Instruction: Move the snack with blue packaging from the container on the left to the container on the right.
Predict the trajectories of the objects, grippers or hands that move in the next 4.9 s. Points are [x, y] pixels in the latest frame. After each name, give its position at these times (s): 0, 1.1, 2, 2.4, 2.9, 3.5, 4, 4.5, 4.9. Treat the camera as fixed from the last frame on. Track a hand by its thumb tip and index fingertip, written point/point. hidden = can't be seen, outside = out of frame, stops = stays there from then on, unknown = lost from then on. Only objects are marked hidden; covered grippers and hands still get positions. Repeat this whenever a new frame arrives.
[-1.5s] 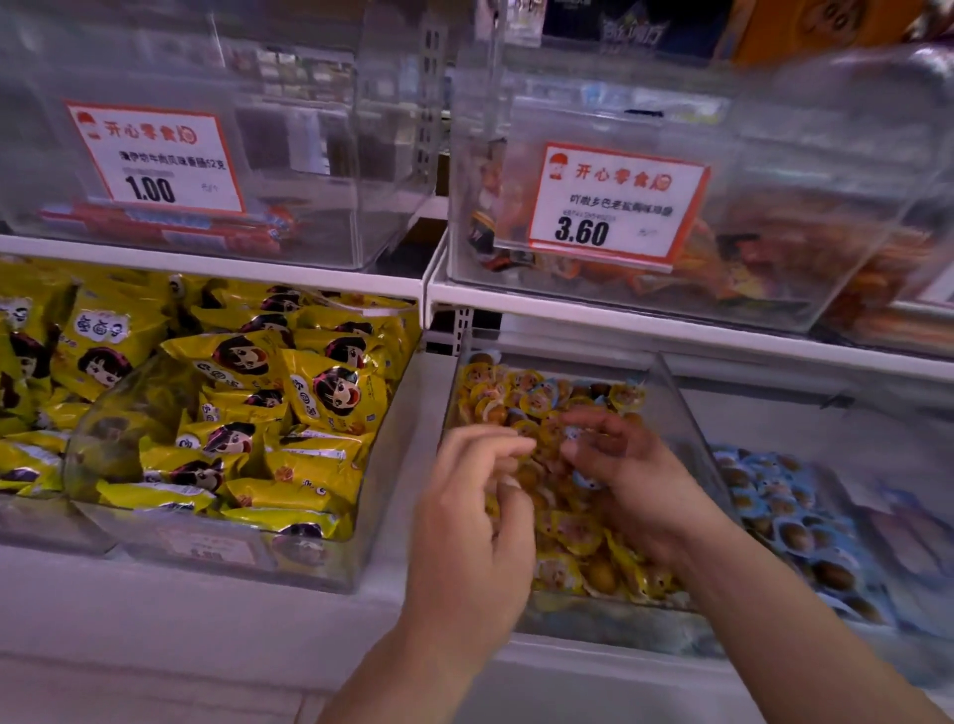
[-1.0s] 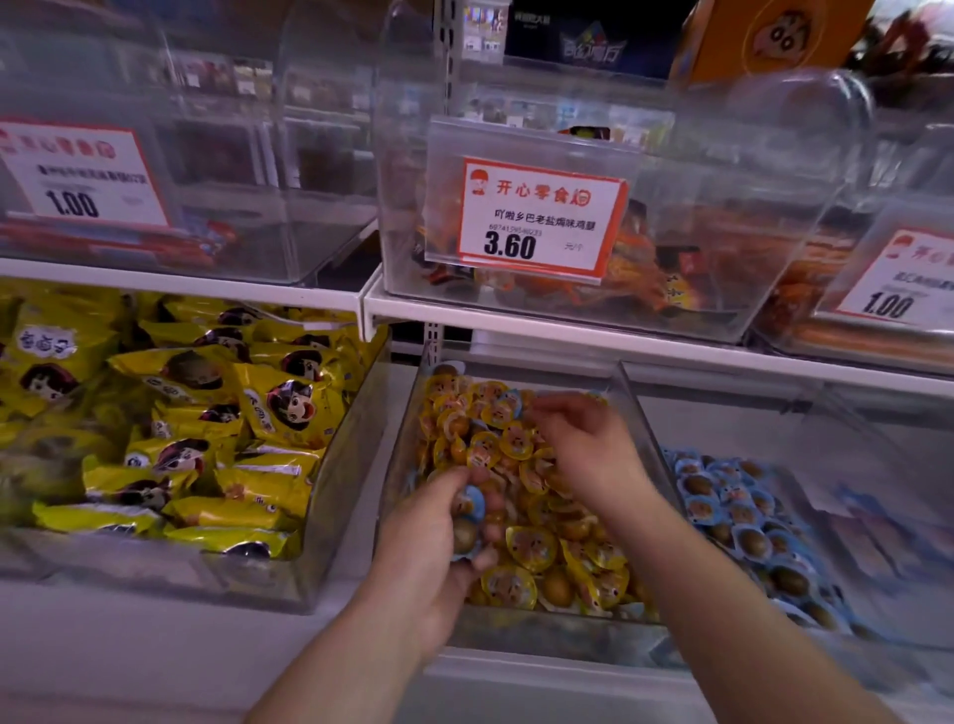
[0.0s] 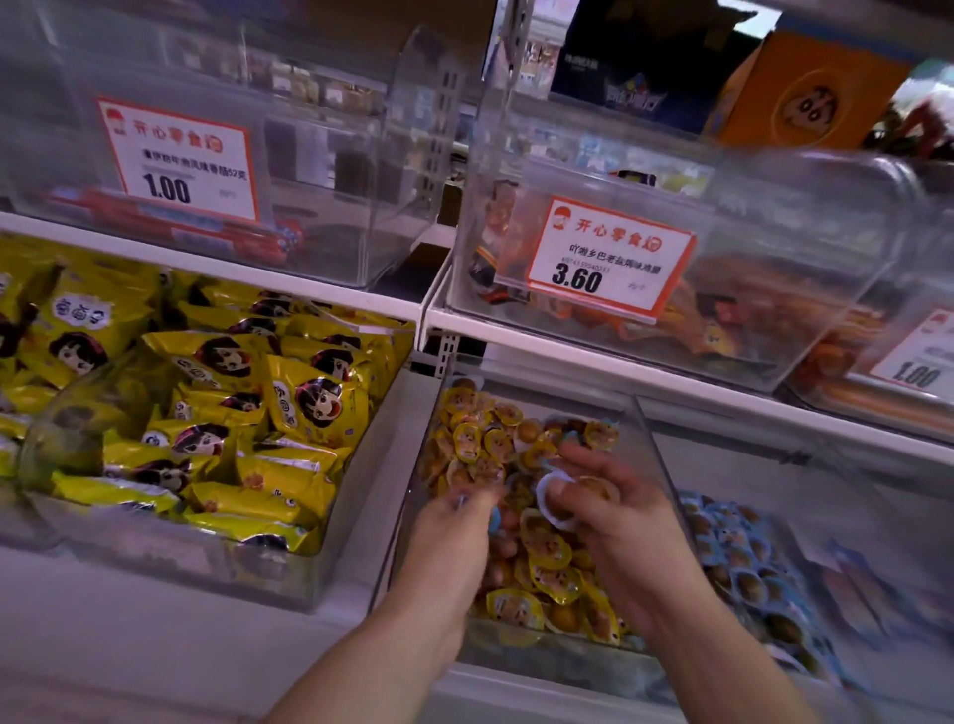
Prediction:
bunch of blue-wrapped egg snacks: [493, 519] [618, 507] [644, 508] hidden hidden hidden hidden hidden hidden
bunch of blue-wrapped egg snacks: hidden hidden hidden hidden [495, 502] [498, 458] [477, 505] [477, 502] [473, 492]
left hand: [500, 480]/[510, 491] [628, 540]/[608, 454] [633, 528]/[635, 456] [571, 539]/[565, 494] [498, 554]/[502, 515] [501, 460]/[481, 430] [483, 510]/[511, 486] [481, 507]/[508, 482] [471, 501]/[498, 473]
right hand: [548, 485]/[555, 454] [606, 472]/[555, 462] [611, 473]/[600, 461] [751, 463]/[704, 478] [553, 493]/[526, 466] [520, 457]/[508, 451] [516, 479]/[532, 449] [493, 510]/[503, 476] [490, 478]/[491, 458]

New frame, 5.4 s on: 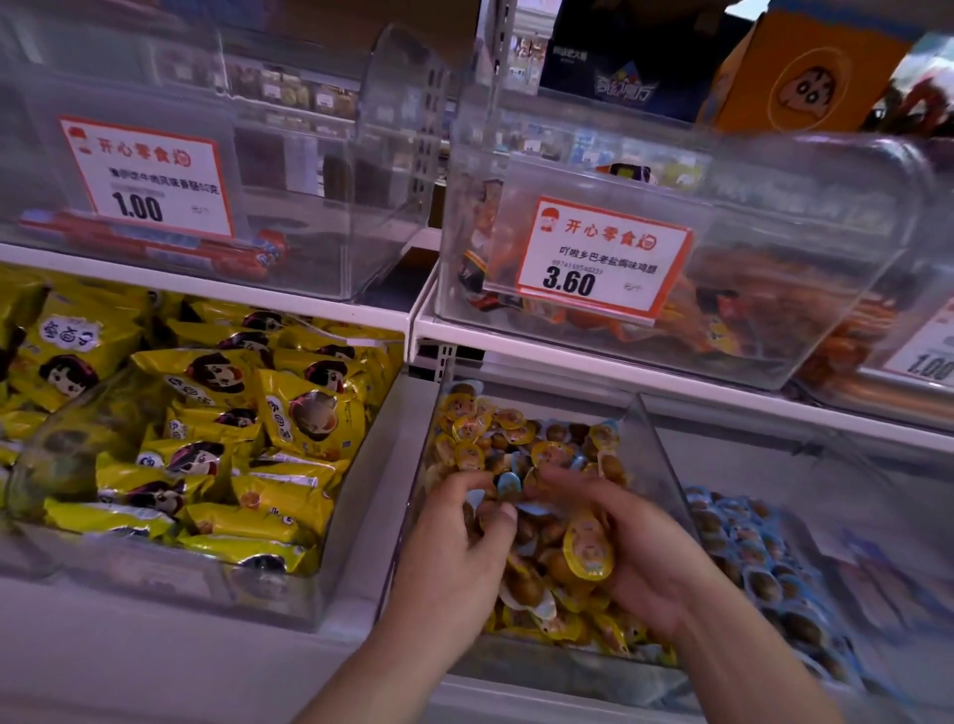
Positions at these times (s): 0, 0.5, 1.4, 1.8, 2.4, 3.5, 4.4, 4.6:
bunch of blue-wrapped egg snacks: [480, 515] [520, 545] [487, 509] [483, 506] [613, 533] hidden hidden hidden
left hand: [512, 503]/[501, 477] [552, 564]/[535, 500] [510, 528]/[501, 471] [491, 519]/[487, 457] [631, 538]/[616, 458] [561, 581]/[536, 565] [521, 532]/[507, 477] [517, 524]/[506, 468]
right hand: [559, 489]/[534, 477] [550, 505]/[542, 475] [495, 506]/[486, 469] [501, 498]/[486, 467] [611, 471]/[563, 482] [643, 495]/[616, 469] [487, 456]/[496, 439] [495, 466]/[487, 446]

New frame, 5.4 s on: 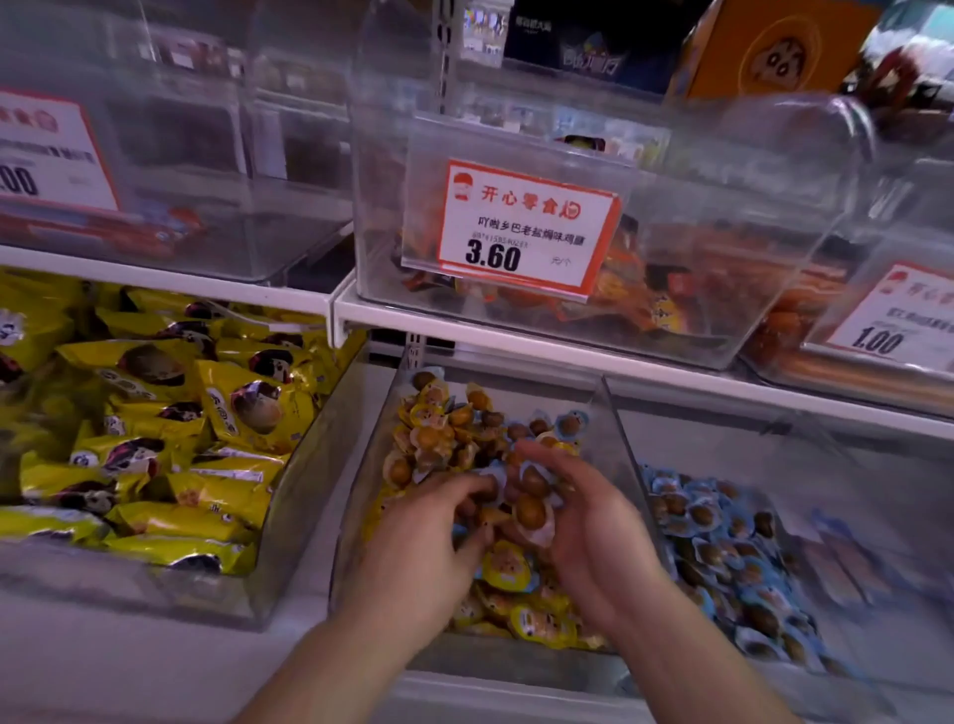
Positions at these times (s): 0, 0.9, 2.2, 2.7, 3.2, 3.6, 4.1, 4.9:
bunch of blue-wrapped egg snacks: [489, 485] [491, 511] [459, 476] [503, 493] hidden hidden hidden hidden
left hand: [492, 526]/[501, 472] [499, 513]/[503, 482] [443, 453]/[455, 429] [519, 478]/[525, 444] [541, 533]/[545, 495] [527, 553]/[530, 533] [471, 532]/[471, 494] [489, 525]/[468, 441]
right hand: [542, 455]/[514, 448] [546, 574]/[527, 595] [576, 450]/[546, 457] [521, 459]/[472, 461] [747, 435]/[711, 451] [677, 442]/[648, 424] [469, 464]/[491, 422] [466, 440]/[474, 455]

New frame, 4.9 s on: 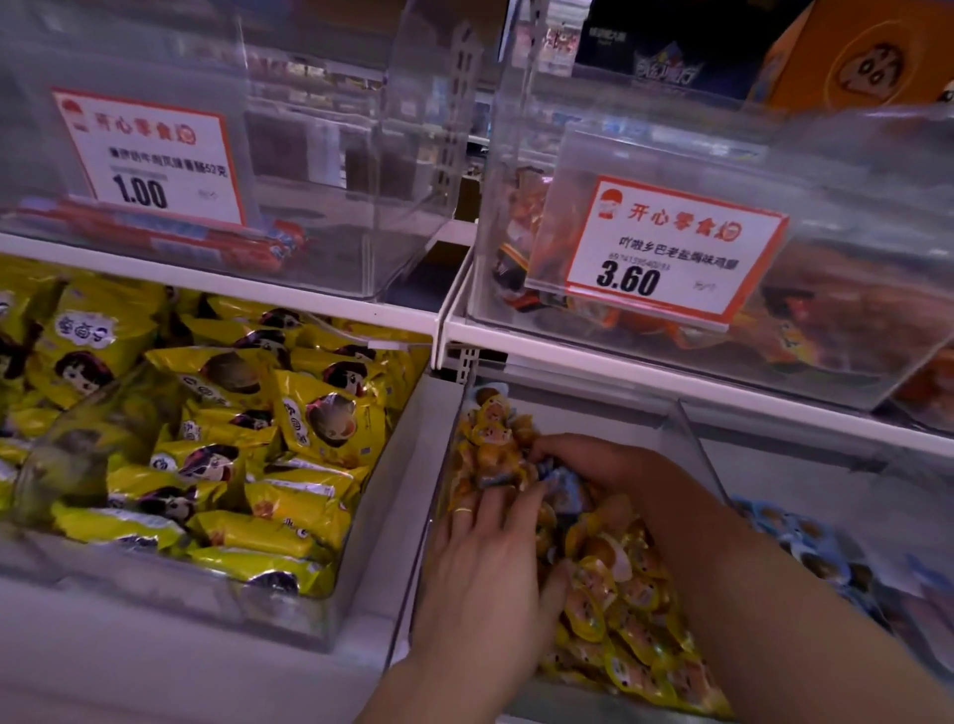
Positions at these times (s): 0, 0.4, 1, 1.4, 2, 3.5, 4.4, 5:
bunch of blue-wrapped egg snacks: hidden hidden [561, 569] [530, 510] [576, 542] [799, 526] hidden hidden
bunch of blue-wrapped egg snacks: hidden hidden hidden hidden hidden hidden [586, 565] [495, 512]
left hand: [571, 559]/[546, 466] [594, 575]/[545, 465] [573, 568]/[589, 530] [536, 511]/[555, 476] [606, 584]/[594, 542] [716, 574]/[700, 483] [623, 588]/[626, 549] [527, 516]/[549, 493]
right hand: [528, 460]/[539, 477] [551, 473]/[546, 495] [621, 513]/[598, 500] [583, 670]/[614, 649] [713, 503]/[685, 497] [774, 488]/[781, 485] [683, 579]/[648, 538] [622, 542]/[612, 516]

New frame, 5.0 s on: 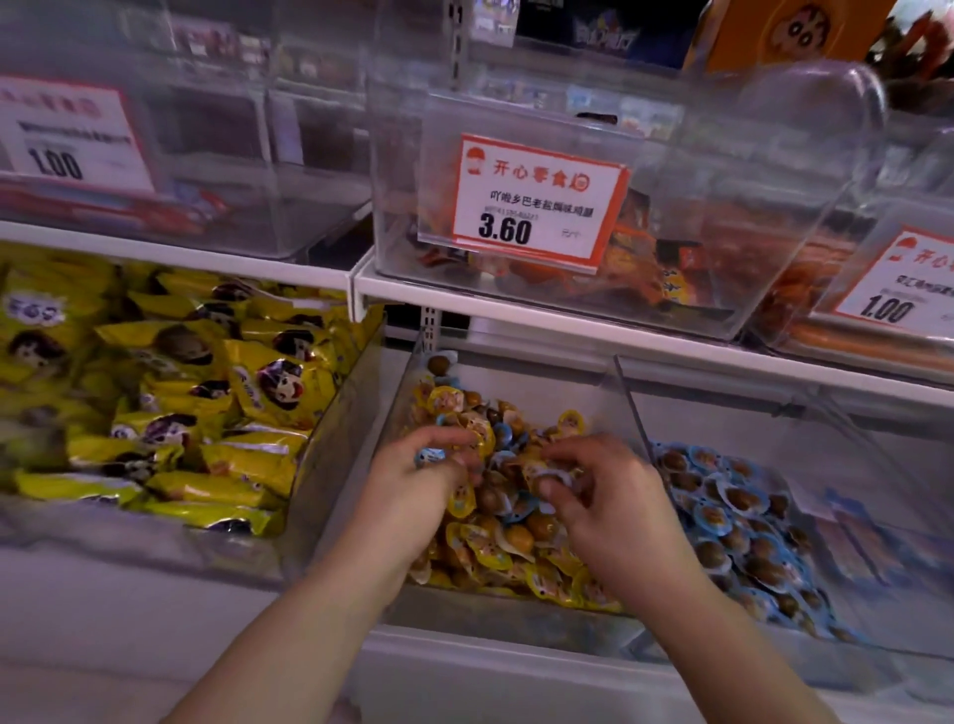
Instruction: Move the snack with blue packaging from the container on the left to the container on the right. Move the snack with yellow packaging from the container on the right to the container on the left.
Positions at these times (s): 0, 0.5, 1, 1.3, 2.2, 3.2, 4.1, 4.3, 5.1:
bunch of blue-wrapped egg snacks: [432, 457] [457, 464] [481, 471] [460, 428] [456, 456] [583, 475] hidden hidden hidden
left hand: [463, 460]/[481, 438] [476, 524]/[525, 458] [483, 476]/[477, 476] [463, 425]/[474, 411] [474, 436]/[484, 439] [564, 455]/[532, 391] [480, 511]/[480, 497] [482, 512]/[482, 485] [488, 487]/[478, 478]
right hand: [548, 478]/[539, 455] [502, 519]/[500, 486] [492, 524]/[488, 486] [539, 494]/[529, 458] [508, 504]/[521, 475] [554, 446]/[542, 441] [556, 475]/[527, 435] [511, 499]/[506, 434] [565, 437]/[565, 416]

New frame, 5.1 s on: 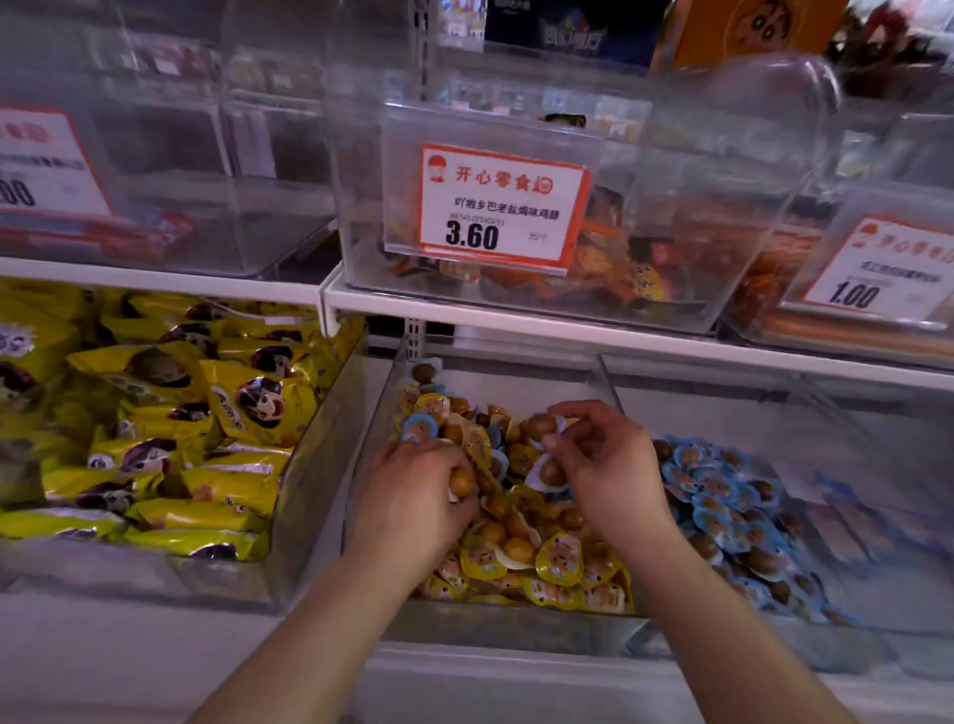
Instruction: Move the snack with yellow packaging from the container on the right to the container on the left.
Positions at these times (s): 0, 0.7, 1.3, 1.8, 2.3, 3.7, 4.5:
bunch of blue-wrapped egg snacks: hidden hidden [585, 484] [585, 484] [585, 484] [575, 430] [697, 475]
left hand: [477, 494]/[467, 485] [532, 459]/[530, 455] [496, 477]/[497, 469] [562, 475]/[575, 437] [539, 417]/[534, 398] [601, 422]/[595, 403] [539, 464]/[589, 447]
right hand: [551, 438]/[550, 418] [522, 410]/[477, 430] [689, 456]/[688, 443] [675, 478]/[653, 470] [641, 465]/[623, 458] [681, 438]/[666, 425] [727, 445]/[691, 459]

